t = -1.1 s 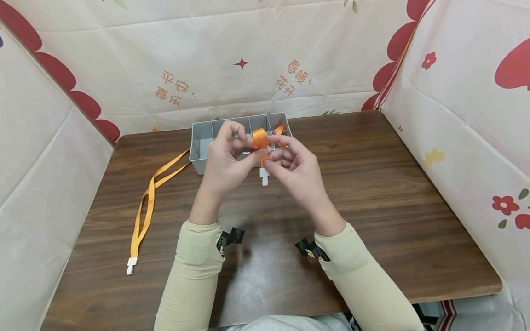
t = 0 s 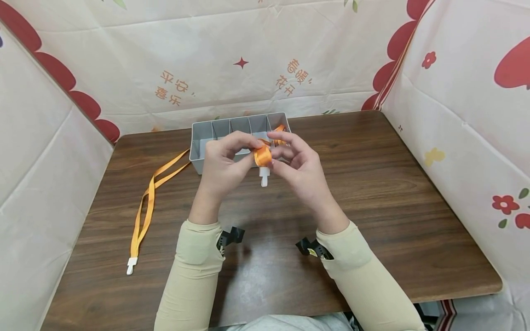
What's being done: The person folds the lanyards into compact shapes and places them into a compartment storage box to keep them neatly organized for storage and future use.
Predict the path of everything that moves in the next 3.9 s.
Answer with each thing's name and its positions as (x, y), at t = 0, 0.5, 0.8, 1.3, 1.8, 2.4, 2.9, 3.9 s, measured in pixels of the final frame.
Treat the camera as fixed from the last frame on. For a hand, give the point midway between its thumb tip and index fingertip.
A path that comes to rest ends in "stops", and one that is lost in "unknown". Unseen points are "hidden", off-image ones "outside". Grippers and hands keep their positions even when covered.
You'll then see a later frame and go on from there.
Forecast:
orange lanyard with white clip: (263, 158) (261, 159) (260, 157) (260, 157) (262, 156) (263, 156) (265, 157) (266, 136)
left hand: (270, 149) (271, 155) (270, 155) (270, 155) (270, 156) (272, 151) (273, 153) (214, 143)
right hand: (276, 149) (279, 146) (274, 149) (273, 151) (273, 152) (274, 158) (275, 159) (279, 137)

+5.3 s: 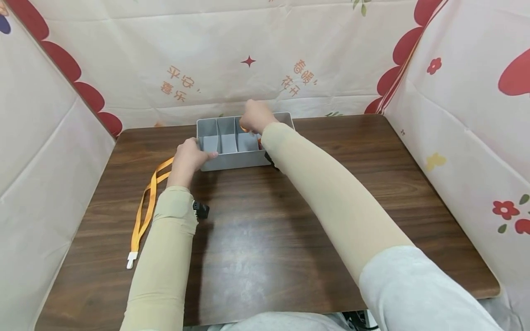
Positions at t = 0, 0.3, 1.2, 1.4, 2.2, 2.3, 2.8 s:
orange lanyard with white clip: (245, 129) hidden hidden hidden hidden (240, 144) (245, 143)
right hand: (255, 127) (252, 132) (246, 132) (246, 134) (247, 133) (248, 131) (252, 121)

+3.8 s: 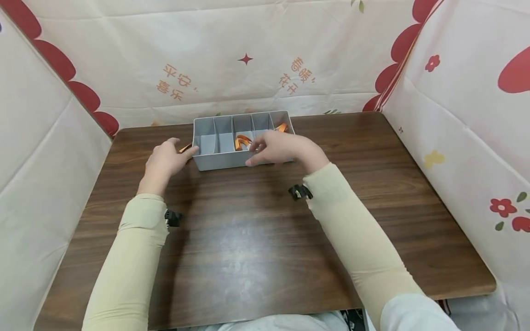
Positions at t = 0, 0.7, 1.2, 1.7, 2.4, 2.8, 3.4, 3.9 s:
orange lanyard with white clip: (184, 149) (156, 181) (185, 196) (231, 201) (235, 201) (232, 200) (226, 199) (222, 201)
left hand: (196, 143) (166, 181) (189, 201) (243, 201) (229, 215) (231, 217) (239, 209) (240, 177)
right hand: (257, 159) (251, 194) (245, 203) (247, 198) (254, 195) (246, 208) (240, 209) (232, 179)

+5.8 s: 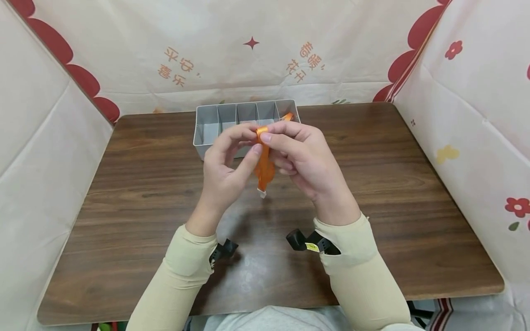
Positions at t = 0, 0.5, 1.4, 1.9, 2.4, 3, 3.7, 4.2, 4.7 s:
orange lanyard with white clip: (264, 161) (266, 165) (262, 166) (261, 154) (262, 148) (268, 141) (271, 136) (261, 142) (260, 171)
left hand: (267, 143) (274, 151) (277, 156) (277, 159) (277, 169) (285, 178) (272, 177) (255, 157) (264, 154)
right hand: (272, 138) (270, 141) (265, 140) (264, 132) (262, 117) (272, 106) (282, 101) (285, 129) (266, 148)

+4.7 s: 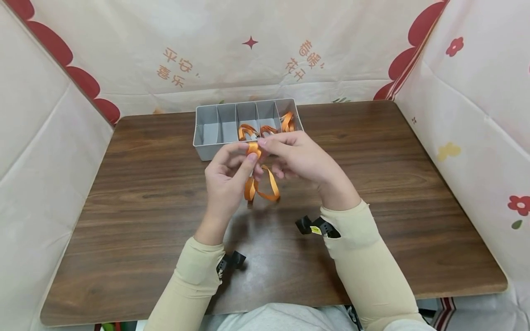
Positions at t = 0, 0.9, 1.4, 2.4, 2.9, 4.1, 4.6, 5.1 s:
orange lanyard with white clip: (258, 172) (264, 154) (275, 152) (266, 154) (262, 151) (254, 152) (257, 156) (262, 154)
left hand: (262, 155) (275, 174) (276, 180) (275, 144) (275, 144) (266, 134) (259, 130) (260, 132)
right hand: (265, 148) (278, 124) (285, 113) (265, 127) (267, 124) (260, 147) (262, 146) (265, 143)

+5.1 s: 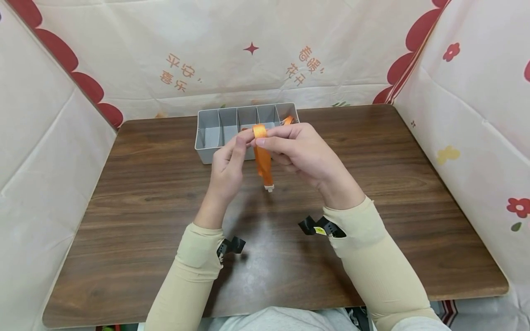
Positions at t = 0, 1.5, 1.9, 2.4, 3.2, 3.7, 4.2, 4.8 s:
orange lanyard with white clip: (263, 156) (264, 148) (265, 145) (269, 138) (277, 131) (277, 131) (274, 134) (271, 132)
left hand: (261, 135) (279, 153) (282, 157) (285, 168) (285, 174) (284, 172) (281, 172) (280, 168)
right hand: (266, 145) (266, 125) (268, 122) (272, 109) (285, 93) (287, 94) (286, 99) (273, 108)

